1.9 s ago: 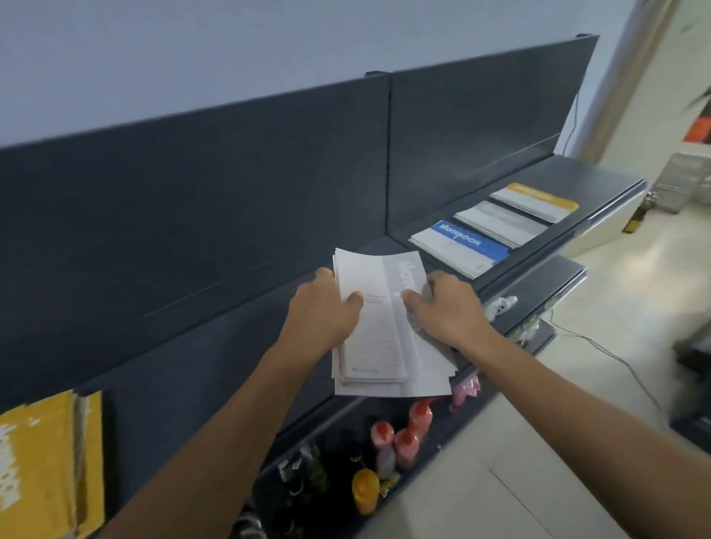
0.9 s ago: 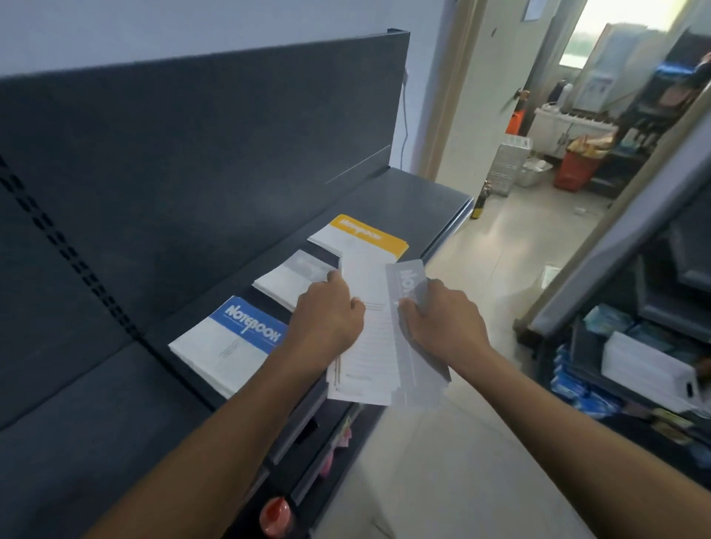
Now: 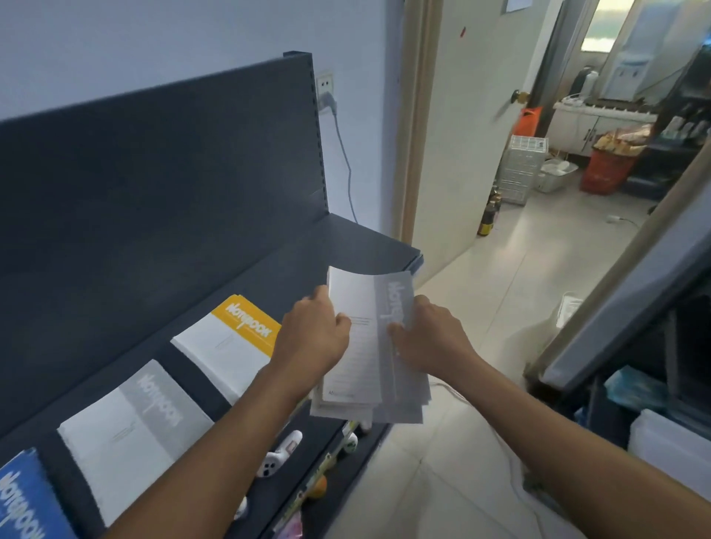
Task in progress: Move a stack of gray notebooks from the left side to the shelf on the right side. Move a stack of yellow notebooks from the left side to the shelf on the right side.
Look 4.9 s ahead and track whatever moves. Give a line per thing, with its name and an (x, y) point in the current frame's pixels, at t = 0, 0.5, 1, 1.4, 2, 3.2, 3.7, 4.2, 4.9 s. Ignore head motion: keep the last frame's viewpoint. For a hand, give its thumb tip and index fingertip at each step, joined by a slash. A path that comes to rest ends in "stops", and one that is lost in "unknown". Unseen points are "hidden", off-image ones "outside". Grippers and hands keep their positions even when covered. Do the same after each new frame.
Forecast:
stack of gray notebooks: (370, 342) (363, 288) (324, 280) (316, 286) stops
left hand: (339, 308)/(328, 299) (329, 267)/(324, 267) (291, 273)/(279, 272) (284, 284)/(272, 284) (247, 282)/(226, 285) unknown
right hand: (394, 320)/(408, 314) (380, 266)/(387, 263) (328, 256)/(331, 251) (315, 264)/(321, 257) (271, 260)/(269, 251) unknown

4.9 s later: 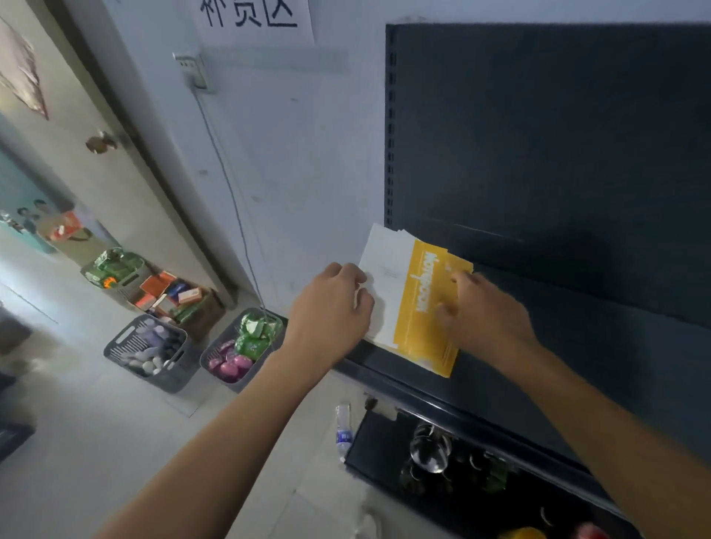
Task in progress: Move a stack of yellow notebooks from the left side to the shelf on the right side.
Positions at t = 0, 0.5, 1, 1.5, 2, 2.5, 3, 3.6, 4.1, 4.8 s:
stack of yellow notebooks: (407, 296) (406, 295) (390, 294) (375, 293) (381, 278) (456, 301) (603, 379) outside hidden hidden
left hand: (362, 285)/(362, 276) (399, 271)/(373, 250) (384, 273)/(368, 252) (367, 274)/(352, 259) (369, 233)/(366, 246) (437, 262)/(435, 256) (583, 328)/(574, 295) outside unknown
right hand: (442, 300)/(453, 282) (458, 286)/(468, 305) (411, 289)/(444, 290) (394, 301)/(422, 285) (418, 275)/(439, 269) (489, 293)/(502, 294) (652, 385)/(677, 390) outside unknown

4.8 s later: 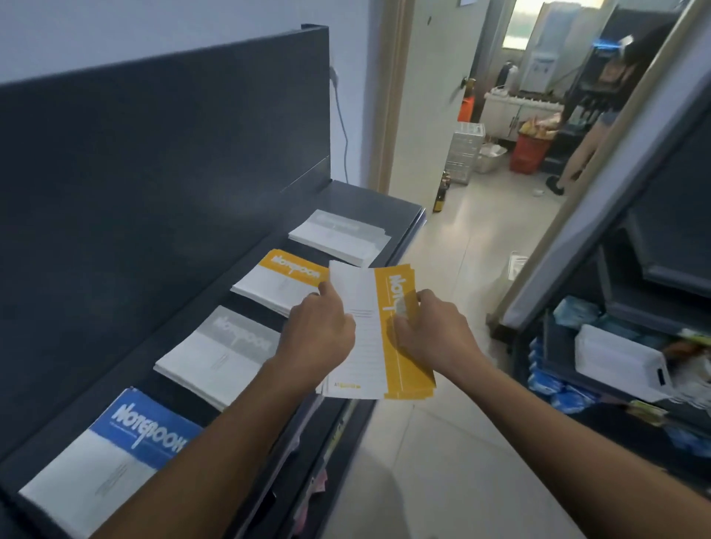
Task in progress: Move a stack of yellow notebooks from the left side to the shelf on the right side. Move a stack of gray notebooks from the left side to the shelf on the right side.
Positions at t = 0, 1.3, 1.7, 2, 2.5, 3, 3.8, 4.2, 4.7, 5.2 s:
stack of yellow notebooks: (375, 331) (409, 195) (380, 203) stops
left hand: (344, 307)/(327, 291) (385, 185)/(380, 184) (361, 198)/(353, 201) (356, 203)/(348, 204) (357, 197)/(345, 198) (328, 211)/(318, 226) outside outside unknown
right hand: (397, 311)/(412, 304) (416, 180)/(413, 177) (382, 187)/(374, 185) (375, 192)/(371, 190) (371, 189)/(367, 181) (337, 207)/(323, 204) outside/(186, 538) outside unknown

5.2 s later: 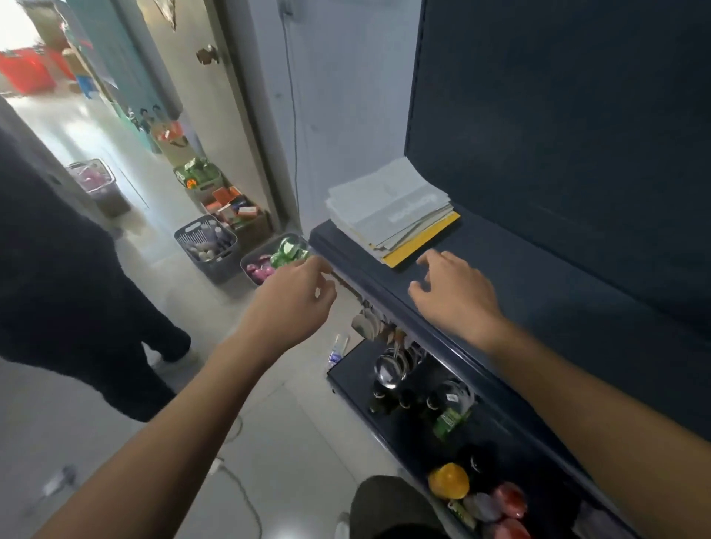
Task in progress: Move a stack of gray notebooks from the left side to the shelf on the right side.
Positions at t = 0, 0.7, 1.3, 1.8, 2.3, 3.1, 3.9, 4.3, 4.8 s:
stack of gray notebooks: (387, 202) (387, 202) (386, 203) (364, 200) (361, 192) (379, 177) (492, 292) (660, 488) outside
left hand: (329, 278)/(330, 273) (362, 180)/(369, 181) (386, 182)/(373, 170) (362, 184)/(353, 177) (356, 172)/(354, 166) (379, 150)/(383, 152) (504, 256)/(508, 236) (670, 430)/(667, 390) outside
right hand: (413, 277)/(418, 264) (415, 217)/(424, 209) (408, 205)/(417, 224) (381, 205)/(406, 217) (378, 200)/(400, 215) (405, 178)/(406, 199) (531, 303)/(551, 322) outside outside

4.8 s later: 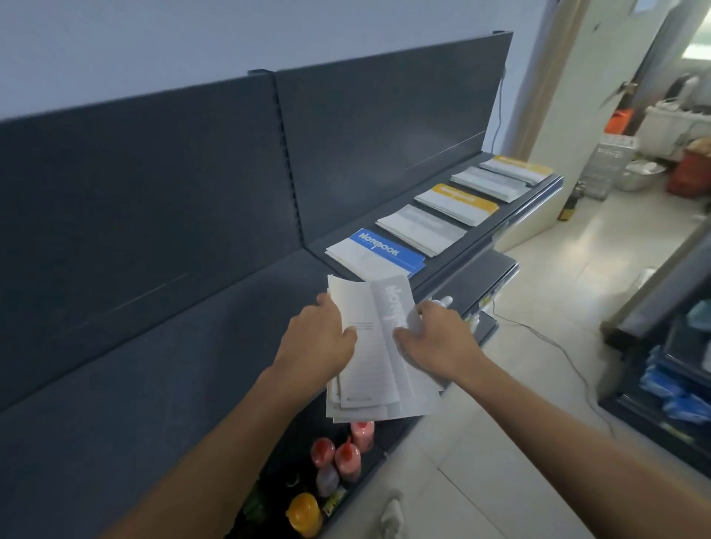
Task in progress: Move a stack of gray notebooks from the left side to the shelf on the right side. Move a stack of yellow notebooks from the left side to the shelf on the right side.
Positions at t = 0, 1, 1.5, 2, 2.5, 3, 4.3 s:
stack of gray notebooks: (378, 348) (446, 243) (436, 211) (424, 226) stops
left hand: (351, 323)/(329, 309) (427, 226)/(410, 221) (419, 201)/(403, 200) (408, 222)/(394, 222) (400, 217)/(387, 217) (346, 254)/(333, 259) outside
right hand: (401, 329)/(421, 331) (457, 227)/(465, 228) (441, 196)/(442, 193) (423, 214)/(428, 207) (419, 209)/(414, 198) (351, 235)/(341, 229) outside

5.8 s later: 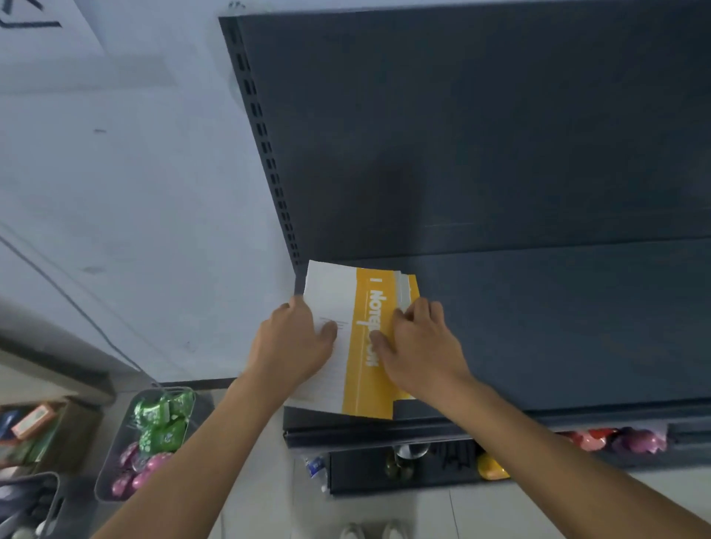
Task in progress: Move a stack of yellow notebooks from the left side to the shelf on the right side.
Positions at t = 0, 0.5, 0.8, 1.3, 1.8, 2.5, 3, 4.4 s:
stack of yellow notebooks: (347, 339) (328, 342) (333, 318) (455, 326) (705, 361) outside outside outside
left hand: (331, 317)/(306, 312) (311, 318)/(296, 322) (314, 286)/(299, 294) (418, 292)/(402, 291) (672, 316)/(646, 306) outside outside outside
right hand: (375, 326)/(397, 331) (367, 332)/(384, 333) (366, 305)/(386, 320) (482, 306)/(496, 316) outside outside outside outside

